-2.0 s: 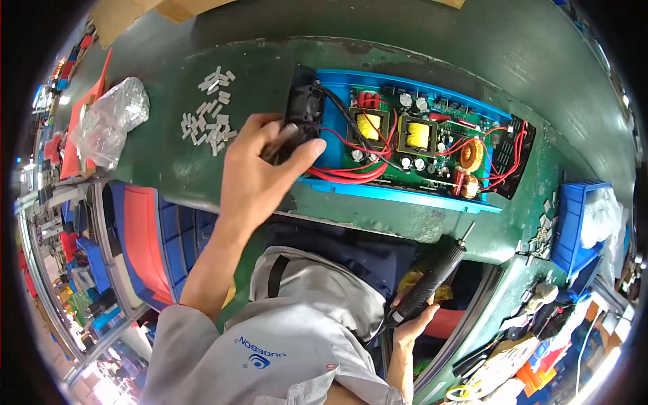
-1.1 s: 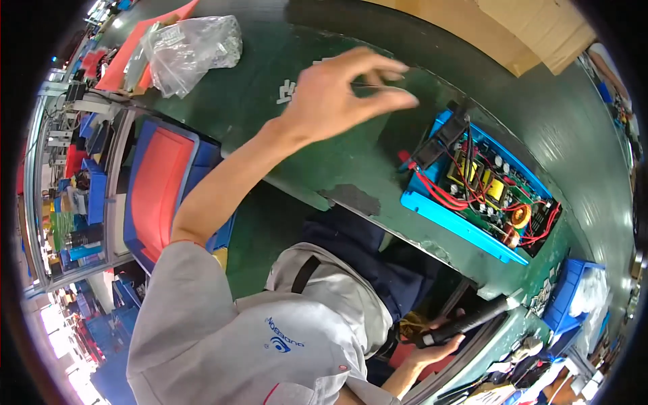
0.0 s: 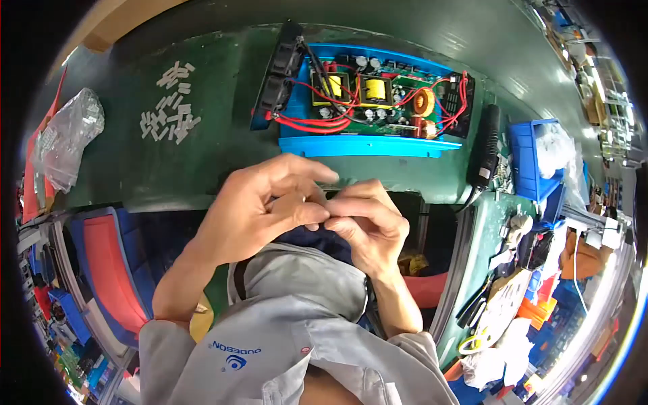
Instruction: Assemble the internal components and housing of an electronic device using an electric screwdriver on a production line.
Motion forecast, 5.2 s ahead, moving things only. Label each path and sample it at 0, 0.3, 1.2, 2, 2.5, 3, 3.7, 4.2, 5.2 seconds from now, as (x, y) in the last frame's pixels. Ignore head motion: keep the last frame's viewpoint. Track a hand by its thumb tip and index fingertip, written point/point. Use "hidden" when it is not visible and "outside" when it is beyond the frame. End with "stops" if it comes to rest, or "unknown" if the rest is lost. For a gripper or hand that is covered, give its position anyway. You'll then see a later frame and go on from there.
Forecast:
black electric screwdriver: (487, 150) (487, 150) (487, 150) (378, 225) (346, 224) (355, 231) (368, 238) stops
metal tweezers: (294, 200) (272, 161) (315, 142) (323, 106) (324, 109) (330, 120) (338, 142) (368, 148) (357, 167)
small metal clamp plate: (328, 206) (356, 193) (365, 171) hidden hidden hidden hidden hidden hidden
left hand: (315, 213)/(324, 182) (281, 128)/(304, 151) (322, 149)/(318, 141) (333, 118)/(336, 108) (338, 120)/(337, 105) (341, 130)/(342, 120) (343, 145)/(349, 131) (347, 134)/(364, 126) (335, 144)/(351, 130)
right hand: (313, 232)/(319, 210) (361, 195)/(366, 181) (425, 178)/(434, 170) (352, 267)/(360, 252) (334, 266)/(348, 237) (385, 238)/(335, 240) (393, 241)/(335, 257) (370, 260)/(342, 251) (392, 248)/(339, 250)

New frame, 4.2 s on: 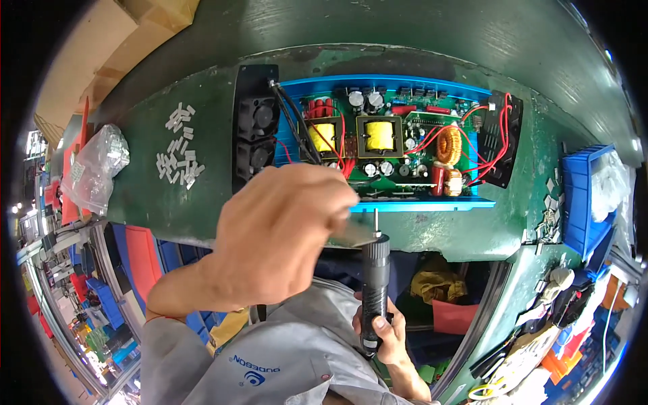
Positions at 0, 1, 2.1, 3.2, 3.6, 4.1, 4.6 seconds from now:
black electric screwdriver: (375, 290) (381, 289) (527, 186) stops
metal tweezers: (349, 231) (350, 238) (372, 117) (211, 213) (245, 214) (207, 223) (270, 187)
black end panel with fans: (256, 127) (256, 127) (367, 111) (262, 127) (262, 127) (263, 123) (311, 72)
small metal clamp plate: hidden hidden hidden (287, 234) (292, 243) (264, 211) hidden
left hand: (327, 209)/(344, 203) (329, 207)/(346, 192) (377, 160)/(350, 122) (216, 227)/(225, 203) (253, 234)/(257, 218) (222, 223)/(214, 215) (289, 195)/(279, 187)
right hand: (373, 319)/(356, 295) (406, 302)/(355, 292) (274, 240)/(250, 226) (296, 238)/(289, 232) (306, 243)/(299, 235) (318, 183)/(320, 179) (377, 132)/(390, 127)

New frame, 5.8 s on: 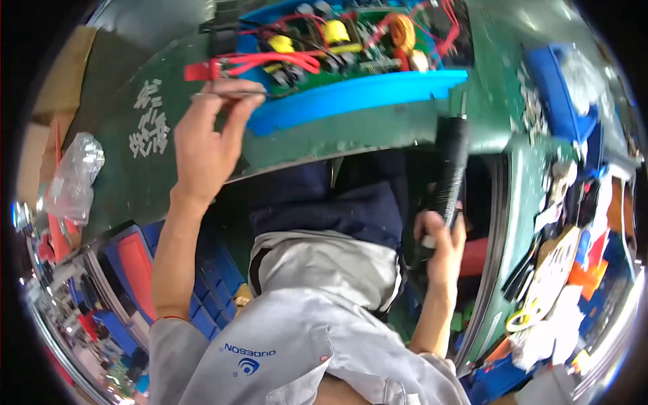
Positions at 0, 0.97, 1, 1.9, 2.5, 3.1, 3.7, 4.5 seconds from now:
black electric screwdriver: (448, 177) (327, 189) (326, 189) (345, 213) (346, 213) (337, 210) (334, 213) (446, 199)
metal tweezers: (233, 95) (225, 85) (224, 85) (253, 108) (259, 132) (272, 156) (286, 166) outside
blue housing with circuit board: (344, 61) (344, 61) (344, 61) (344, 61) (344, 61) (344, 61) (344, 61) (343, 45)
black end panel with fans: (223, 35) (223, 35) (223, 35) (239, 40) (261, 50) (261, 56) (261, 67) (232, 63)
left hand: (252, 99)/(245, 96) (248, 93)/(245, 77) (248, 93)/(244, 77) (260, 112)/(254, 103) (269, 137)/(268, 116) (272, 142)/(269, 113) (264, 148)/(283, 109) outside
right hand: (426, 217)/(431, 196) (343, 216)/(341, 204) (342, 216)/(341, 205) (374, 216)/(334, 224) (390, 224)/(328, 245) (335, 250)/(337, 235) (367, 226)/(331, 235) (450, 224)/(422, 200)

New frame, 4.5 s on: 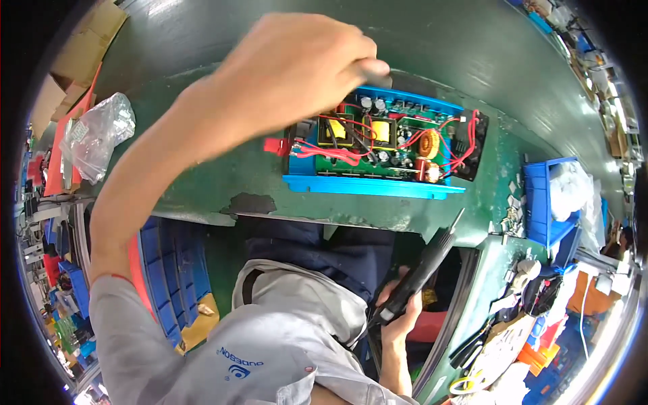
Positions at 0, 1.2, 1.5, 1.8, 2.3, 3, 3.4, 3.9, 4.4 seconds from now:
black electric screwdriver: (417, 275) (490, 184) stops
metal tweezers: (377, 78) (297, 112) (285, 171) (280, 205) (244, 213) (181, 147) (176, 135) (288, 216) (296, 180)
blue housing with circuit board: (377, 142) (391, 164) (379, 160) (359, 145) (353, 133) stops
black end panel with fans: (294, 137) (457, 243) (474, 211) (466, 146) (444, 138) stops
black end panel with sockets: (469, 146) (349, 62) (293, 80) (239, 120) (226, 126) stops
small metal clamp plate: hidden hidden hidden hidden hidden hidden hidden (316, 221) (377, 212)
left hand: (382, 72)/(341, 62) (304, 131)/(309, 107) (305, 181)/(286, 157) (300, 202)/(277, 187) (277, 194)/(264, 175) (190, 144)/(185, 132) (181, 132)/(176, 127) (301, 217)/(295, 198) (297, 162)/(306, 166)
right hand: (416, 295)/(398, 270) (441, 259)/(460, 232) (477, 216)/(478, 202) (467, 151)/(460, 135) (474, 222)/(476, 209) (425, 226)/(424, 214) (404, 231)/(403, 222) (325, 233)/(323, 219) (382, 217)/(376, 206)

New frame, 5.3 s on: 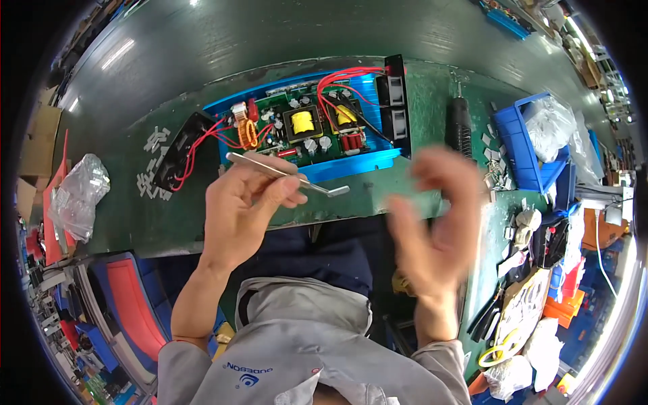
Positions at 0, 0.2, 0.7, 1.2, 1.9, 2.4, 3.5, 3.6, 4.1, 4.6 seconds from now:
black electric screwdriver: (460, 132) (460, 132) (460, 132) (468, 151) (336, 246) (339, 239) (355, 257) (354, 259) (350, 260) (356, 264)
metal tweezers: (278, 173) (269, 171) (262, 149) (259, 143) (269, 139) (271, 134) (293, 185) (296, 185) (324, 199) (321, 199)
small metal clamp plate: (339, 190) (332, 188) (316, 151) hidden hidden hidden hidden hidden hidden hidden
left hand: (288, 181)/(289, 170) (278, 179)/(276, 163) (275, 150)/(272, 140) (281, 147)/(281, 138) (289, 143)/(286, 132) (293, 139)/(290, 129) (308, 175)/(312, 161) (309, 172)/(312, 161) (305, 194)/(321, 166) (309, 185)/(318, 168)
right hand: (384, 198)/(421, 156) (537, 243)/(564, 213) (552, 235)/(573, 213) (455, 162)/(478, 145) (327, 286)/(342, 262) (338, 276)/(344, 255) (378, 278)/(329, 282) (370, 288)/(330, 285) (387, 266)/(328, 280) (381, 267)/(329, 276)

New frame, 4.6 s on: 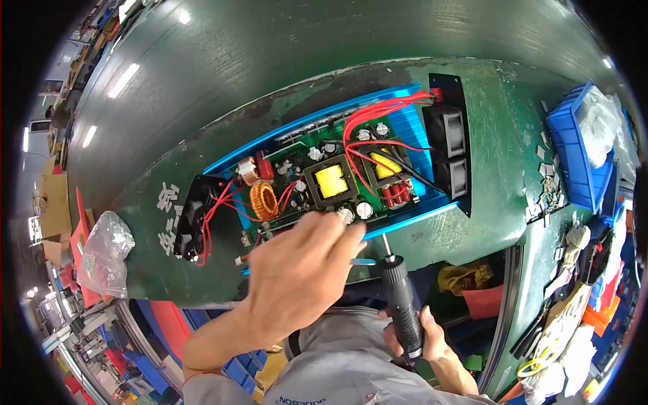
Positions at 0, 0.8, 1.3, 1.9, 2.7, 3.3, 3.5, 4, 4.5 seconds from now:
black electric screwdriver: (402, 307) (432, 288) (410, 301) (359, 297) (354, 291) (358, 298) stops
metal tweezers: (360, 262) (198, 272) stops
left hand: (345, 248)/(353, 231) (199, 268)/(191, 260) (167, 222)/(166, 215) (129, 206)/(129, 197) (306, 202)/(314, 192) (307, 208)/(317, 201) (307, 205)/(316, 200) (305, 202)/(315, 192) (306, 202)/(313, 193)
right hand: (427, 306)/(375, 313) (458, 297)/(424, 279) (429, 309)/(399, 297) (388, 321)/(368, 299) (386, 313)/(362, 298) (392, 316)/(363, 302) stops

